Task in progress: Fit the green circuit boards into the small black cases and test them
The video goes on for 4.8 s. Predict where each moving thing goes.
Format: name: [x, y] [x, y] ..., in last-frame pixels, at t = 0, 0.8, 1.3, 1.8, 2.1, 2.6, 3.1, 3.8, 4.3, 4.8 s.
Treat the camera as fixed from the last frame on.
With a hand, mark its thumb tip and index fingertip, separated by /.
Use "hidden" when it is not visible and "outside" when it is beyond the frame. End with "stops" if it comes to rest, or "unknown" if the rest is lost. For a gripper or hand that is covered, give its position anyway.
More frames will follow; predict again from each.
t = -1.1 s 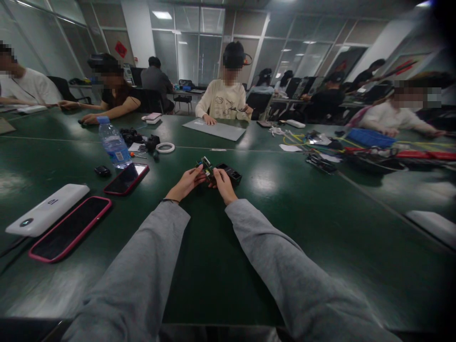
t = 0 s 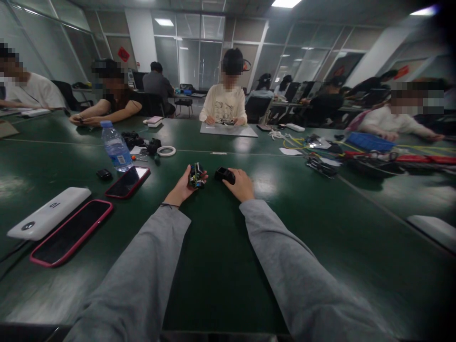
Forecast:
small black case: [225, 176] [217, 172] [205, 174] [200, 175] [200, 175] [226, 167] [237, 167] [264, 171] [299, 183] [351, 201]
left hand: [191, 166]/[202, 169] [193, 165]/[201, 168] [194, 166]/[200, 170] [194, 166]/[200, 169] [193, 166]/[204, 169] [185, 167]/[196, 167] stops
right hand: [225, 180]/[230, 169] [222, 174]/[224, 169] [210, 176]/[213, 171] [205, 178]/[208, 172] [203, 180]/[206, 171] [231, 171]/[234, 163] [249, 167]/[232, 166] [275, 173]/[274, 171] unknown

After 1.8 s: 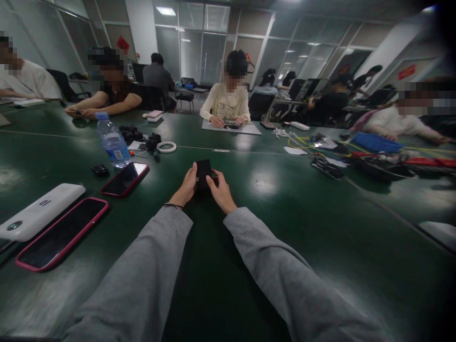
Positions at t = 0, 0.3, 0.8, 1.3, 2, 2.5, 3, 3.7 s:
green circuit board: [197, 176] [196, 175] [194, 174] [190, 173] [190, 172] [190, 174] [192, 174] [210, 169]
small black case: [204, 174] [203, 174] [232, 166] [244, 167] [272, 171] [312, 186] [373, 209] [373, 209]
left hand: [196, 164]/[202, 167] [195, 163]/[207, 168] [186, 165]/[198, 165] [182, 165]/[196, 165] [181, 166]/[195, 164] [182, 165]/[195, 164] [184, 164]/[197, 164] [196, 158]/[210, 159]
right hand: [208, 178]/[211, 170] [206, 179]/[209, 170] [236, 170]/[239, 162] [256, 166]/[237, 165] [283, 174]/[282, 172] unknown

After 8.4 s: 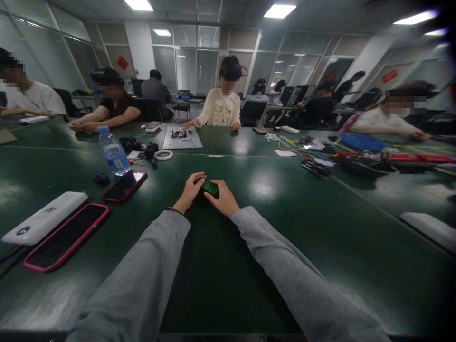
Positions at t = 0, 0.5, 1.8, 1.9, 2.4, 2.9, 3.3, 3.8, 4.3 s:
green circuit board: [210, 188] [209, 187] [210, 186] [210, 185] [215, 180] [212, 182] [206, 184] [211, 182] [211, 182]
left hand: [205, 180]/[205, 174] [205, 179]/[205, 174] [205, 180]/[203, 173] [205, 180]/[203, 173] [200, 174]/[201, 174] [206, 177]/[203, 185] [193, 170]/[186, 181] [190, 171]/[184, 182] [194, 175]/[182, 181]
right hand: [207, 193]/[210, 183] [208, 195]/[210, 182] [208, 194]/[212, 181] [207, 194]/[212, 181] [224, 185]/[229, 176] [210, 188]/[215, 181] [213, 189]/[212, 182] [226, 180]/[232, 178] [229, 185]/[236, 190]

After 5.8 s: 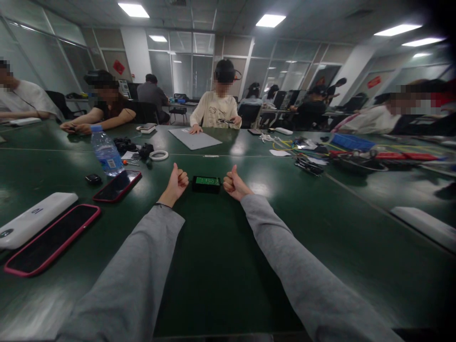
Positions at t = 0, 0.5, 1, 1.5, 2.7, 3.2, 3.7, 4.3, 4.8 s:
left hand: [176, 163]/[177, 177] [181, 162]/[178, 176] [184, 163]/[178, 176] [189, 164]/[184, 176] [190, 166]/[183, 176] [181, 166]/[170, 175] [184, 172]/[172, 176] [185, 170]/[176, 176] [182, 169]/[174, 176]
right hand: [234, 165]/[234, 180] [230, 164]/[232, 178] [232, 164]/[233, 178] [230, 163]/[232, 178] [226, 164]/[231, 177] [240, 165]/[249, 174] [242, 168]/[251, 179] [232, 168]/[241, 178] [234, 167]/[241, 177]

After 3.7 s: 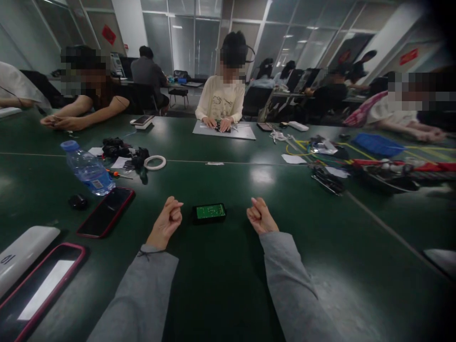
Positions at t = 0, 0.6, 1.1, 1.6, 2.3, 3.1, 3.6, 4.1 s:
green circuit board: [210, 211] [210, 211] [210, 211] [210, 211] [210, 211] [210, 211] [211, 208] [208, 199]
small black case: [209, 214] [209, 214] [209, 214] [209, 214] [209, 214] [209, 214] [210, 211] [208, 202]
left hand: [181, 205]/[168, 208] [183, 200]/[172, 206] [179, 198]/[169, 207] [177, 196]/[168, 208] [187, 199]/[177, 206] [197, 204]/[186, 210] [197, 202]/[188, 209] [209, 209]/[200, 190]
right hand: [253, 200]/[263, 210] [241, 200]/[250, 210] [243, 201]/[250, 210] [241, 205]/[250, 212] [233, 211]/[243, 215] [232, 207]/[241, 213] [233, 203]/[240, 211] [235, 202]/[233, 201]

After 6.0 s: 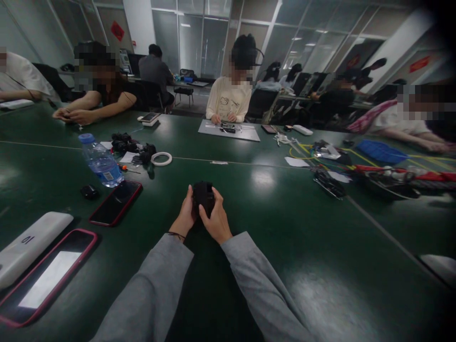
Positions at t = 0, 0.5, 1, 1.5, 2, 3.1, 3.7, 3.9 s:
small black case: [204, 196] [218, 194] [217, 194] [214, 194] [210, 195] [207, 195] stops
right hand: [202, 207]/[215, 188] [216, 200]/[229, 187] [214, 199]/[226, 186] [212, 201]/[223, 186] [209, 205]/[217, 185] stops

